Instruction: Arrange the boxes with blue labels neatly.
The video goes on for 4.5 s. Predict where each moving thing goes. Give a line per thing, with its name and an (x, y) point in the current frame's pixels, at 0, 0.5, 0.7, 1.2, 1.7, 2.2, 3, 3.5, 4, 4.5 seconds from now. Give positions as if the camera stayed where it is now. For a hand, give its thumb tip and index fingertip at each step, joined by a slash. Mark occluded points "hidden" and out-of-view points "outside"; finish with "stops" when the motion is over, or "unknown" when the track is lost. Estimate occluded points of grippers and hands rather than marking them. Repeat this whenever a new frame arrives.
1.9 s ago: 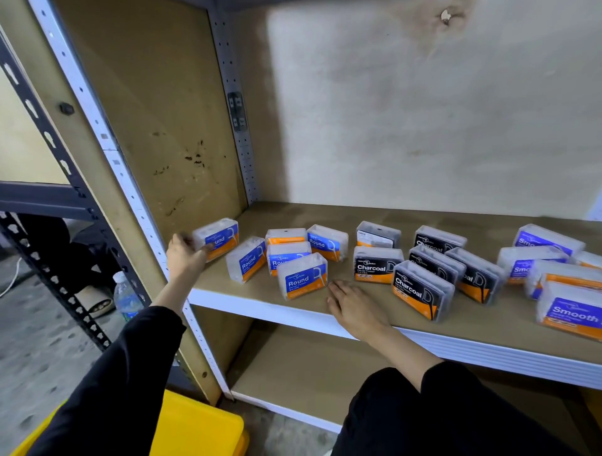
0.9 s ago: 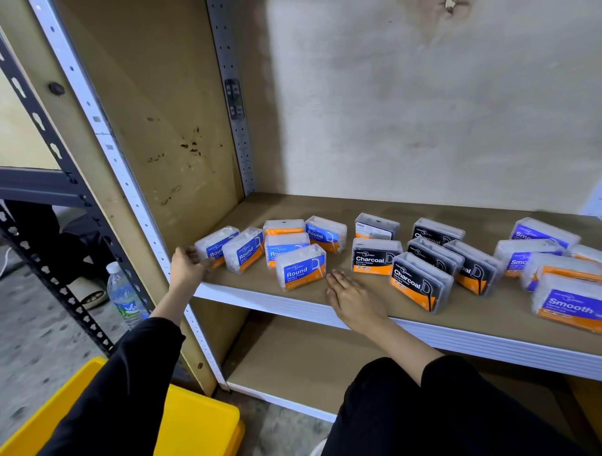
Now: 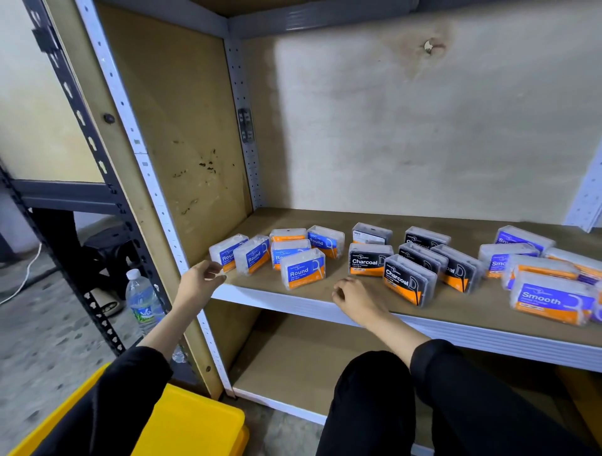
black-label Charcoal floss box: (372, 235) (372, 235) (372, 235) (372, 235) (372, 235) (376, 233) (377, 238) (384, 234) (383, 231) (386, 229)
left hand: (222, 275)/(218, 269) (281, 261)/(281, 254) (307, 254)/(307, 246) (356, 220)/(358, 215) (373, 225)/(380, 219) (377, 236)/(378, 228) (373, 239)/(376, 230) (380, 236)/(385, 223) (376, 232)/(384, 223) (377, 230)/(385, 226)
right hand: (335, 290)/(338, 293) (354, 276)/(351, 276) (361, 267)/(358, 266) (430, 227)/(422, 227) (438, 227)/(443, 224) (428, 238)/(428, 230) (432, 235)/(430, 225) (434, 234)/(428, 225) (437, 236)/(429, 227) (430, 234)/(419, 226)

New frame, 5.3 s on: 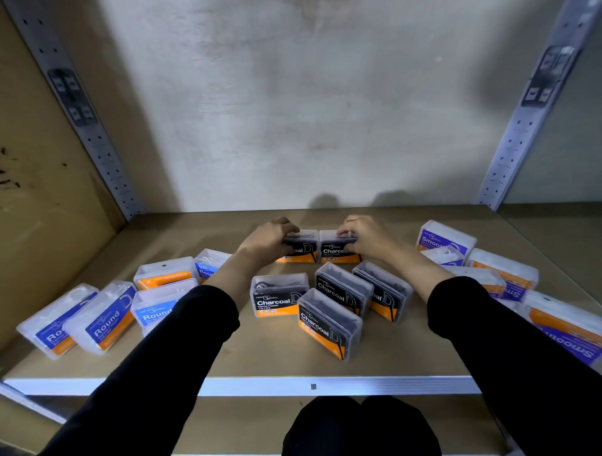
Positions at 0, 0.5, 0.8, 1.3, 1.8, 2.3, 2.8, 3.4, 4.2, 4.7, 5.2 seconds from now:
black-label Charcoal floss box: (278, 295) (278, 295) (278, 295) (280, 295) (280, 280) (290, 263) (297, 266) (300, 260) (300, 259) (300, 260) (296, 248)
black-label Charcoal floss box: (343, 288) (343, 288) (343, 288) (343, 286) (335, 259) (344, 245) (342, 261) (341, 259) (342, 258) (344, 249) (344, 249)
left hand: (289, 247)/(295, 230) (281, 254)/(285, 246) (280, 266)/(287, 257) (278, 296)/(281, 270) (279, 275)/(281, 252) (287, 261)/(292, 240) (295, 268)/(296, 243) (292, 261)/(296, 243) (292, 261)/(294, 242) (301, 257)/(304, 248) (312, 323)/(326, 290)
right hand: (347, 243)/(338, 233) (369, 250)/(359, 245) (374, 263)/(365, 256) (328, 289)/(344, 284) (329, 251)/(334, 243) (343, 241)/(328, 222) (346, 261)/(339, 246) (352, 246)/(340, 242) (346, 248)/(339, 243) (361, 258)/(356, 254) (378, 290)/(394, 281)

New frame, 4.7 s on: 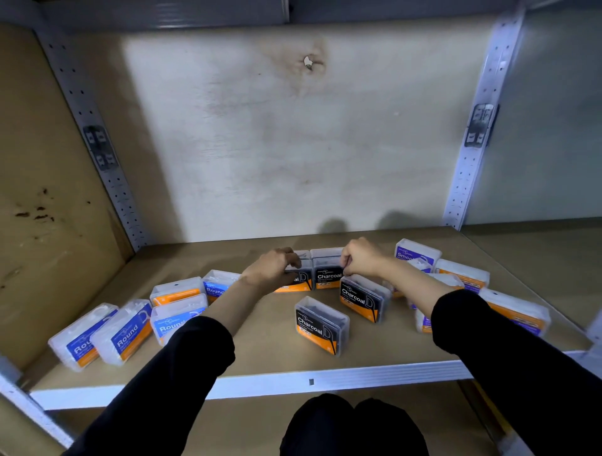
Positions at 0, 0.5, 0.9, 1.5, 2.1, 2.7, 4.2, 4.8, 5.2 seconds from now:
black-label Charcoal floss box: (322, 325) (322, 325) (303, 312) (298, 299) (295, 292) stops
black-label Charcoal floss box: (364, 297) (364, 298) (353, 296) (339, 293) (336, 288) stops
left hand: (296, 271)/(298, 264) (308, 324)/(318, 298) (295, 306)/(297, 287) (290, 297)/(292, 277) (284, 289)/(290, 272) (282, 285)/(289, 270) (263, 264)/(265, 261) (267, 262)/(277, 263) (267, 266)/(279, 266)
right hand: (346, 270)/(342, 268) (361, 295)/(373, 284) (364, 291)/(359, 289) (356, 292)/(349, 272) (351, 283)/(344, 268) (349, 281)/(342, 266) (360, 253)/(356, 251) (354, 259)/(340, 255) (354, 258)/(339, 257)

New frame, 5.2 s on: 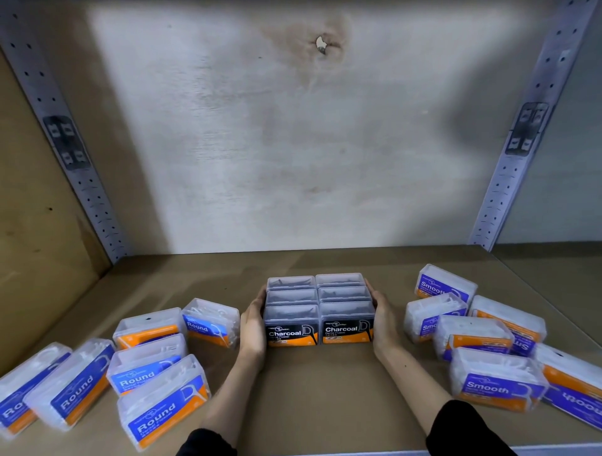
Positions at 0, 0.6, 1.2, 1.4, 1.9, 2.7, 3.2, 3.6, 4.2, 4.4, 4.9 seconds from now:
purple-blue-label Smooth floss box: (446, 283) (446, 283) (446, 283) (446, 283) (446, 283) (446, 283) (446, 283) (446, 283) (440, 283) (464, 283) (475, 286)
purple-blue-label Smooth floss box: (432, 316) (432, 316) (432, 316) (432, 316) (432, 316) (432, 316) (432, 316) (432, 316) (430, 316) (423, 302) (424, 295)
left hand: (263, 292)/(277, 291) (260, 292)/(274, 287) (265, 291)/(279, 287) (260, 296)/(270, 289) (250, 323)/(262, 311) (332, 409)/(335, 394) (418, 370)/(413, 351) (430, 318)/(429, 300) (431, 314)/(422, 295) (420, 297)/(413, 279) (421, 298)/(422, 272)
right hand: (369, 288)/(350, 284) (371, 292)/(351, 286) (376, 290)/(359, 283) (381, 295)/(371, 285) (394, 321)/(382, 307) (404, 409)/(395, 404) (476, 371)/(463, 359) (475, 303)/(465, 295) (443, 287)/(446, 275) (467, 281)/(458, 267) (484, 284)/(471, 266)

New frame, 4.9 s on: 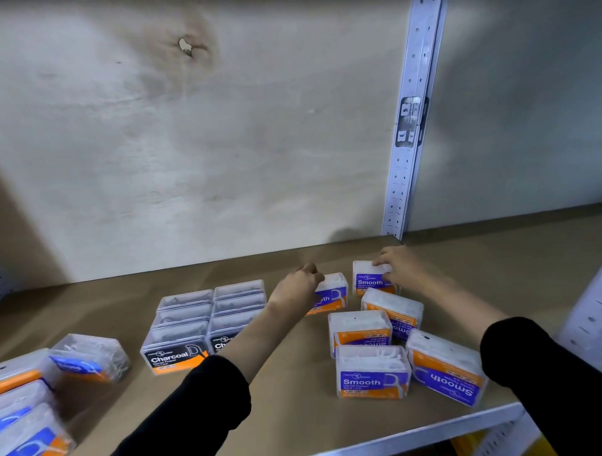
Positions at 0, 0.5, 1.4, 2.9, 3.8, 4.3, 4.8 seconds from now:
purple-blue-label Smooth floss box: (360, 329) (360, 329) (360, 329) (341, 309) (339, 315) (336, 320) (339, 323)
purple-blue-label Smooth floss box: (393, 311) (393, 311) (393, 311) (407, 306) (414, 307) (429, 315) (430, 317)
left hand: (320, 297)/(323, 270) (325, 294)/(326, 269) (329, 291)/(330, 265) (348, 301)/(342, 277) (333, 322)/(319, 309) (329, 345)/(313, 318) (335, 329)/(334, 294)
right hand: (379, 275)/(371, 258) (378, 276)/(366, 264) (379, 273)/(371, 261) (396, 300)/(396, 277) (424, 312)/(438, 300) (447, 340)/(453, 326) (436, 322)/(429, 294)

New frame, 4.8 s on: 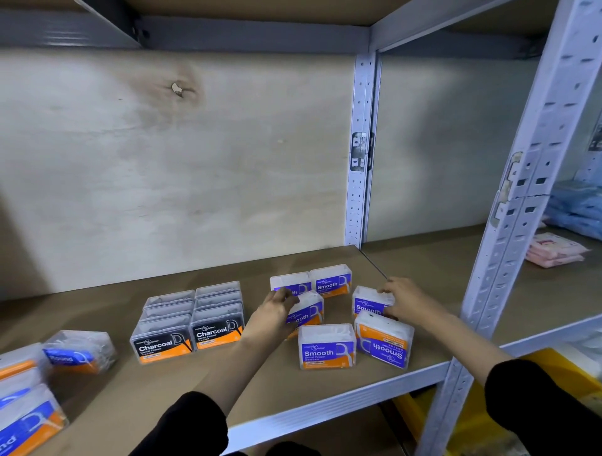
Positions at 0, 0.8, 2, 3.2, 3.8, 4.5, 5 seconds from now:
purple-blue-label Smooth floss box: (303, 311) (298, 302) (294, 295) stops
purple-blue-label Smooth floss box: (373, 303) (339, 295) (337, 290) stops
purple-blue-label Smooth floss box: (327, 346) (327, 346) (329, 347) (304, 335) (304, 336) (306, 320) (306, 316)
purple-blue-label Smooth floss box: (384, 339) (384, 339) (383, 340) (358, 320) (368, 330) (352, 313) (346, 307)
left hand: (299, 316)/(299, 289) (291, 302)/(295, 282) (336, 327)/(338, 310) (299, 333)/(305, 308) (299, 334)/(304, 309) (295, 319)/(303, 297) (300, 313)/(306, 292)
right hand: (379, 306)/(375, 286) (346, 290)/(336, 272) (365, 321)/(357, 306) (369, 328)/(382, 317) (373, 341)/(390, 304) (359, 310)/(350, 287) (351, 303)/(342, 282)

